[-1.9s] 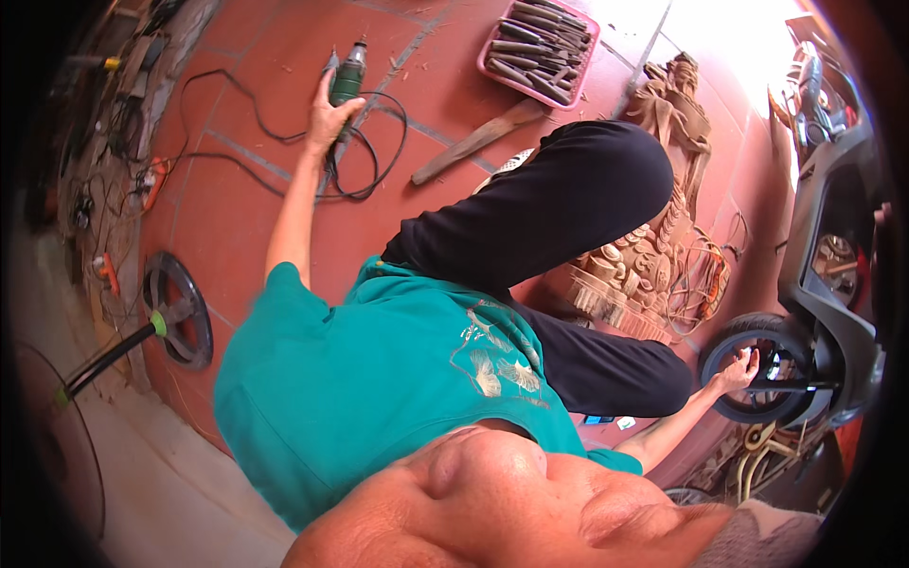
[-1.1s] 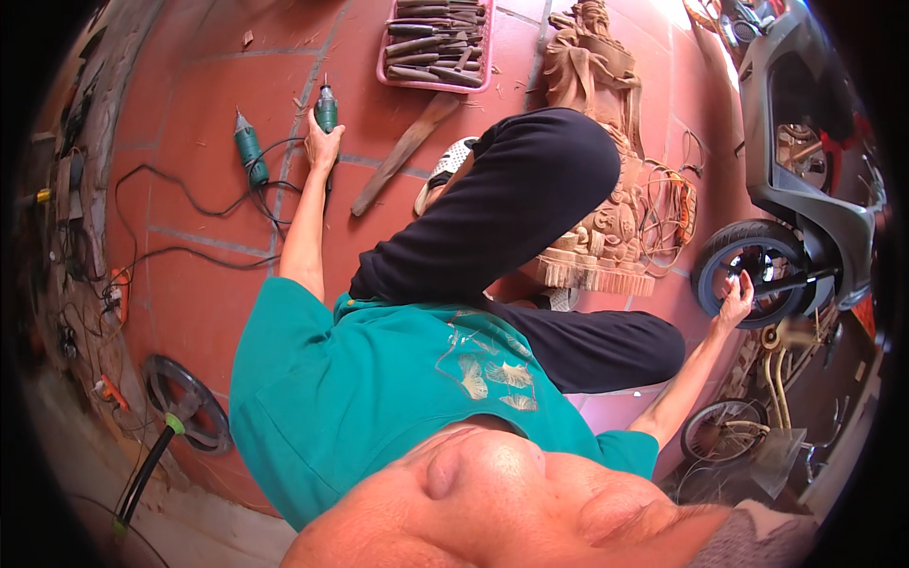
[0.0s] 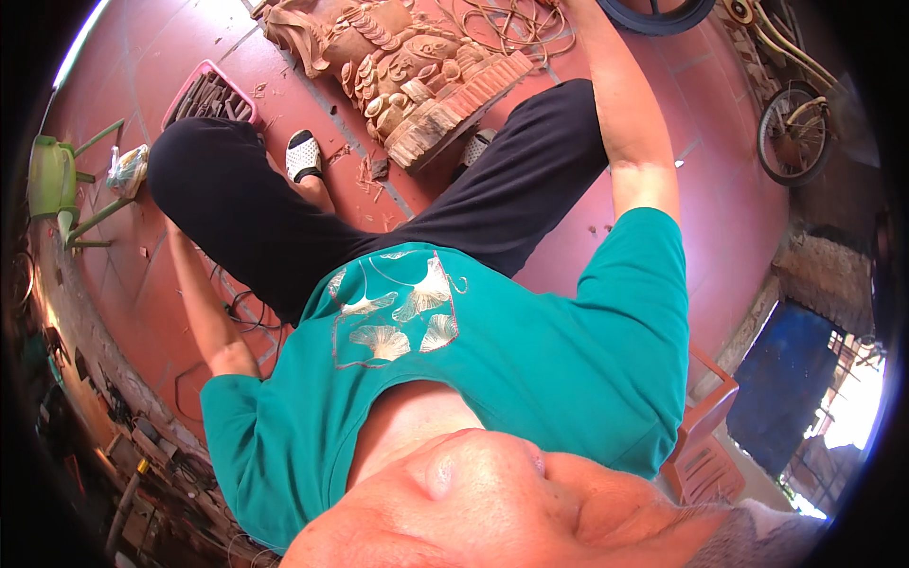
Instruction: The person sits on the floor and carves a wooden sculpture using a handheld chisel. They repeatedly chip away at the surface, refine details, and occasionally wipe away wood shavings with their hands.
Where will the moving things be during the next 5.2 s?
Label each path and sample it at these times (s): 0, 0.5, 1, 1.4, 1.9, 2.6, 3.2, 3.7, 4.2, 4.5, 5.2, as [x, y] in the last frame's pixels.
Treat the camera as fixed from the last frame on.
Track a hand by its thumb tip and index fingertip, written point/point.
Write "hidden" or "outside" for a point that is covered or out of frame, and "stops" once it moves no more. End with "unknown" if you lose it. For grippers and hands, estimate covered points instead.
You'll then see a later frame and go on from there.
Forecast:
left hand: [188, 171]/[184, 161] [248, 9]/outside [314, 46]/[339, 17] [309, 44]/[335, 13] [317, 45]/[344, 16] [309, 45]/[336, 15] [311, 42]/[336, 13] [310, 44]/[336, 18] [301, 48]/[326, 19] [299, 42]/[329, 11] [287, 43]/[315, 14]
right hand: outside [500, 24]/[500, 9] [491, 105]/[474, 71] [483, 101]/[473, 90] [471, 89]/[469, 84] [494, 90]/[500, 75] [496, 71]/[501, 67] [495, 73]/[497, 52] [499, 65]/[512, 55] [499, 68]/[513, 57] [484, 45]/[486, 40]

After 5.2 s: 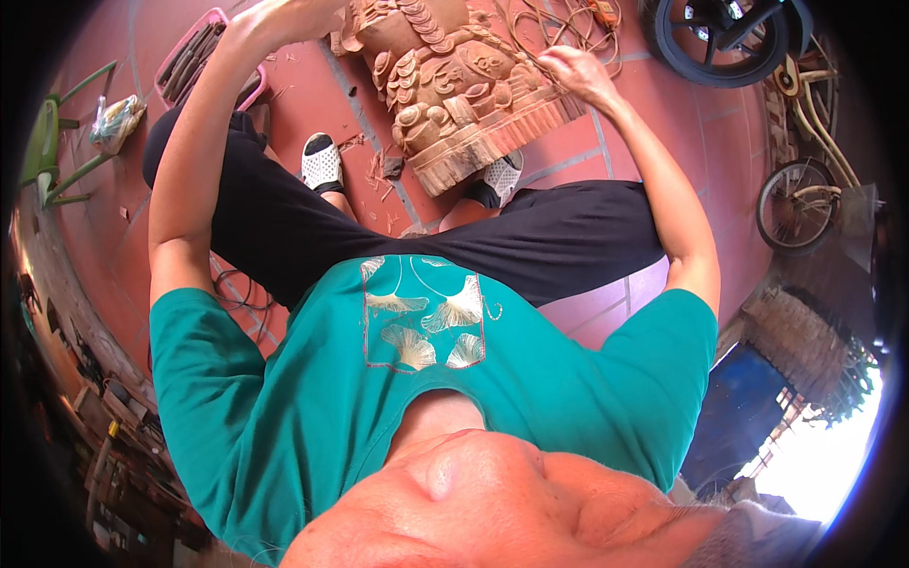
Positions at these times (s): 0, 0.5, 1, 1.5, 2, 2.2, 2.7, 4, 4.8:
left hand: [319, 17]/outside [333, 6]/outside [310, 1]/outside outside outside outside outside [146, 30]/[147, 4] [239, 73]/[232, 71]
right hand: [538, 65]/[539, 57] [545, 73]/[540, 48] [483, 156]/[442, 127] [509, 83]/[480, 50] [420, 47]/[443, 5] [426, 45]/[440, 13] [425, 38]/[441, 18] [435, 15]/[433, 4] [428, 16]/[430, 6]

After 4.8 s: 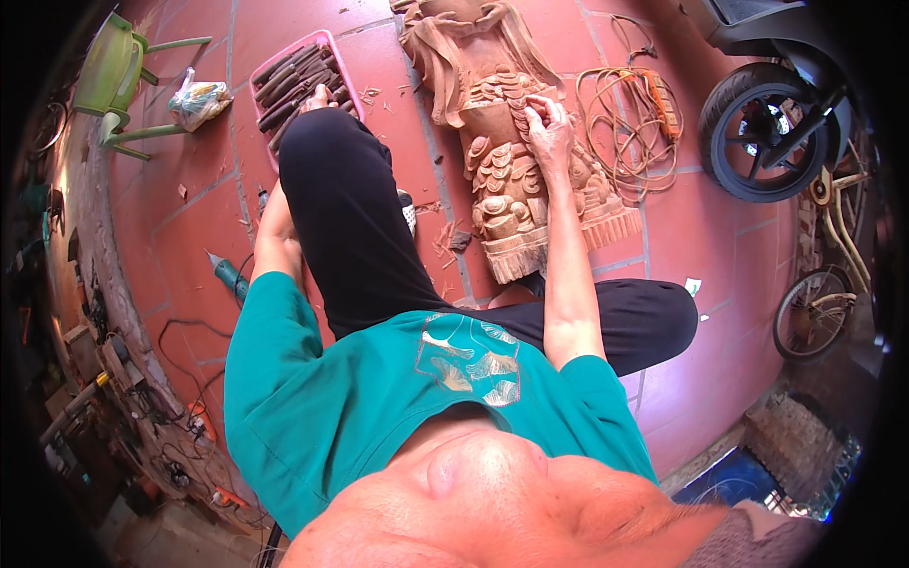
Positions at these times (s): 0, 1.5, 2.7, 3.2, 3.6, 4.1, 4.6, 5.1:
small hand chisel: [311, 97] [435, 22] [436, 35] [439, 38] [440, 40] [446, 50] [449, 54] [451, 63]
left hand: [337, 105]/[331, 101] [428, 33]/[431, 32] [435, 45]/[439, 46] [440, 50]/[443, 51] [443, 47]/[439, 48] [450, 62]/[447, 59] [453, 66]/[449, 66] [452, 73]/[449, 73]

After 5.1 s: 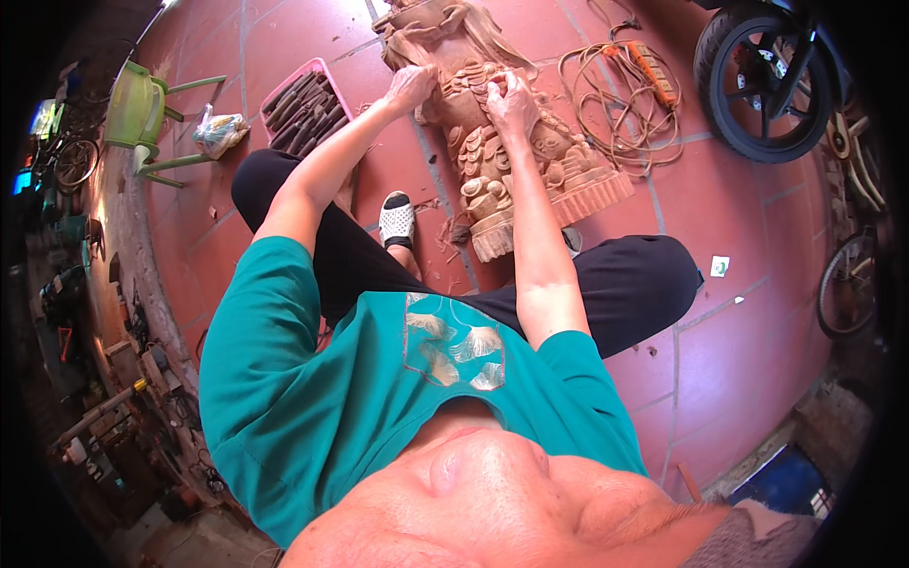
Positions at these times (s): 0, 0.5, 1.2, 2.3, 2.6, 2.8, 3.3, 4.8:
small hand chisel: [430, 68] [433, 70] [436, 83] [444, 77] [448, 79] [452, 82] [444, 78] [475, 80]
left hand: [433, 77]/[431, 78] [435, 80]/[434, 77] [437, 92]/[437, 91] [447, 84]/[447, 81] [451, 86]/[447, 86] [448, 91]/[446, 90] [447, 87]/[445, 84] [474, 80]/[480, 81]

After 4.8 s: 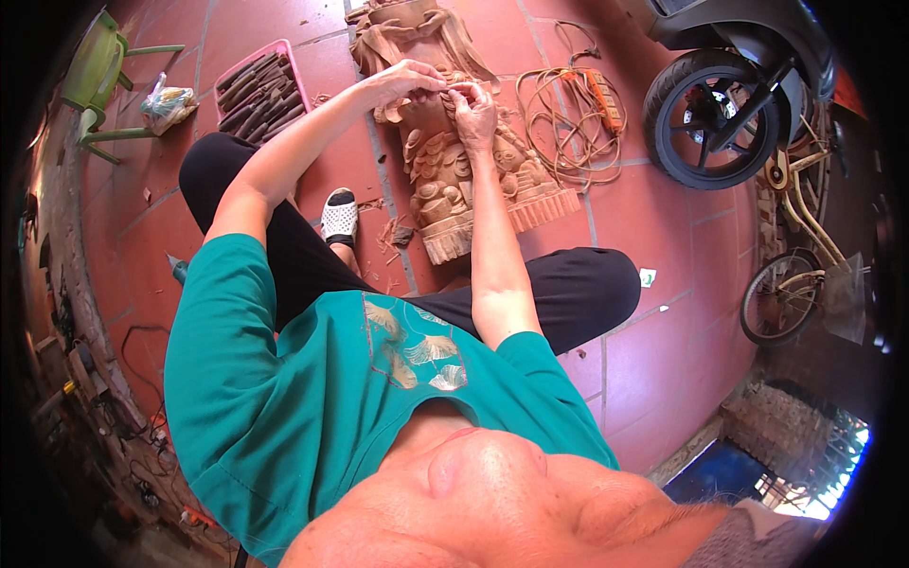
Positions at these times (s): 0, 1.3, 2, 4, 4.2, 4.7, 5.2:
small hand chisel: [442, 85] [441, 86] [442, 85] [407, 72] stops
left hand: [442, 86]/[446, 87] [442, 84]/[441, 88] [443, 84]/[438, 89] [408, 82]/[408, 81] stops

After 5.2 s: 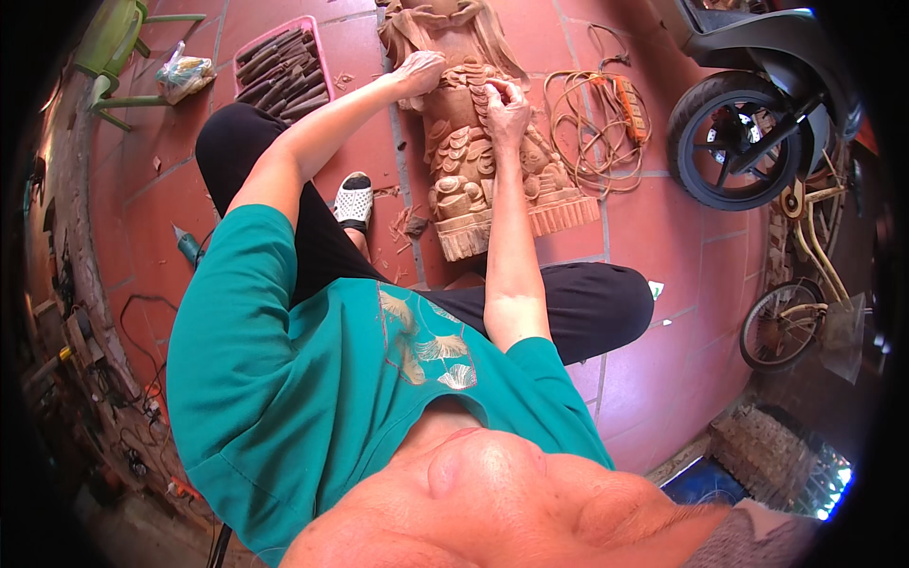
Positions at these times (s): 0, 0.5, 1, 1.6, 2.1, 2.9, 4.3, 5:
small hand chisel: [439, 64] [438, 63] [437, 54] [442, 51] [457, 56] [448, 58] [452, 61] [438, 57]
left hand: [434, 74]/[433, 72] [435, 70]/[436, 70] [436, 64]/[433, 63] [436, 63]/[435, 63] [454, 63]/[453, 62] [443, 65]/[443, 64] [440, 70]/[437, 71] [436, 68]/[439, 69]

